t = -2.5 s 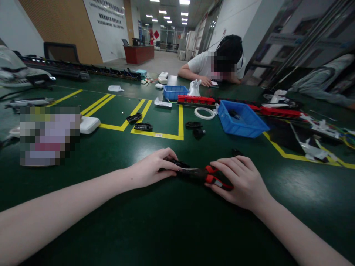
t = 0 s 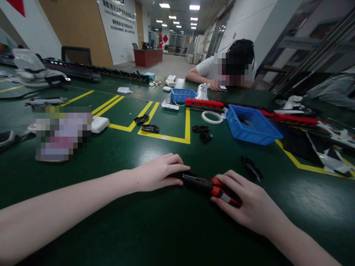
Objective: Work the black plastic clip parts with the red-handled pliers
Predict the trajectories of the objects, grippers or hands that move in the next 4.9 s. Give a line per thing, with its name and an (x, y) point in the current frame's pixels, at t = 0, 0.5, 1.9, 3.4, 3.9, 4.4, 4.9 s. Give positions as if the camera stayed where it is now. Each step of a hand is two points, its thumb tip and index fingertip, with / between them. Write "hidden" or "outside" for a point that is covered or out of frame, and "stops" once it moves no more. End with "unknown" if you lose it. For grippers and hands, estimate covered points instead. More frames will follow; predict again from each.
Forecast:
red-handled pliers: (212, 187) (214, 181) (213, 186) (216, 182) (209, 171) (214, 178) (216, 178)
left hand: (180, 181)/(192, 170) (181, 182)/(192, 170) (181, 184)/(186, 179) (180, 186)/(192, 178) (180, 187)/(189, 179) (168, 148)/(179, 149) (188, 193)/(192, 170)
right hand: (216, 195)/(213, 181) (221, 188)/(220, 171) (217, 194)/(216, 178) (231, 183)/(220, 172) (222, 171)/(211, 165) (227, 179)/(216, 167) (230, 180)/(219, 168)

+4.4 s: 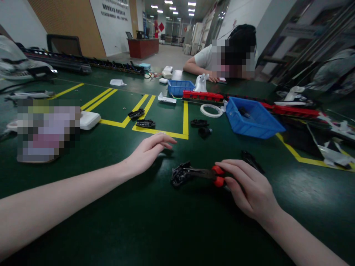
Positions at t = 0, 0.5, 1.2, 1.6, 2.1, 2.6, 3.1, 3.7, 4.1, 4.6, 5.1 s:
red-handled pliers: (213, 175) (215, 175) (214, 175) (212, 178) (214, 179) (212, 180) (215, 182) stops
left hand: (163, 145)/(176, 145) (185, 192)/(190, 168) (175, 182)/(184, 179) (178, 183)/(183, 179) (178, 179)/(184, 177) (178, 178)/(184, 178) (179, 181)/(185, 179) (178, 183)/(191, 170) (178, 182)/(187, 180) stops
right hand: (227, 177)/(215, 164) (230, 177)/(219, 165) (221, 180)/(217, 166) (213, 187)/(216, 168) (215, 186)/(218, 169) (213, 188)/(215, 172) (215, 189)/(218, 173) (217, 187)/(217, 172) (217, 188)/(217, 173) (218, 186)/(218, 172) (219, 188)/(219, 172)

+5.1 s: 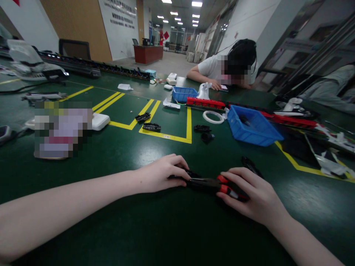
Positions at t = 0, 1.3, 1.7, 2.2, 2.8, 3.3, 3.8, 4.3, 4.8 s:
left hand: (183, 184)/(191, 182) (184, 185)/(196, 170) (184, 185)/(191, 177) (184, 183)/(197, 179) (184, 183)/(192, 180) (184, 183)/(190, 180) (183, 183)/(193, 177) (184, 184)/(196, 173) (188, 197)/(193, 175)
right hand: (222, 191)/(222, 176) (221, 191)/(221, 176) (220, 191)/(220, 176) (220, 190)/(220, 176) (221, 189)/(219, 175) (218, 189)/(219, 179) (218, 191)/(221, 179) (217, 193)/(220, 179) (216, 198)/(218, 184)

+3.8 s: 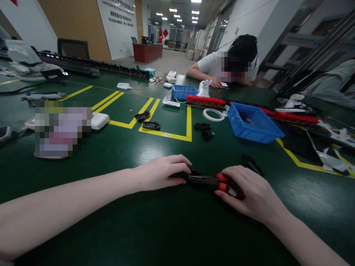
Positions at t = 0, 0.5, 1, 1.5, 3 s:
left hand: (183, 181)/(193, 175) (184, 182)/(196, 171) (188, 194)/(194, 173) stops

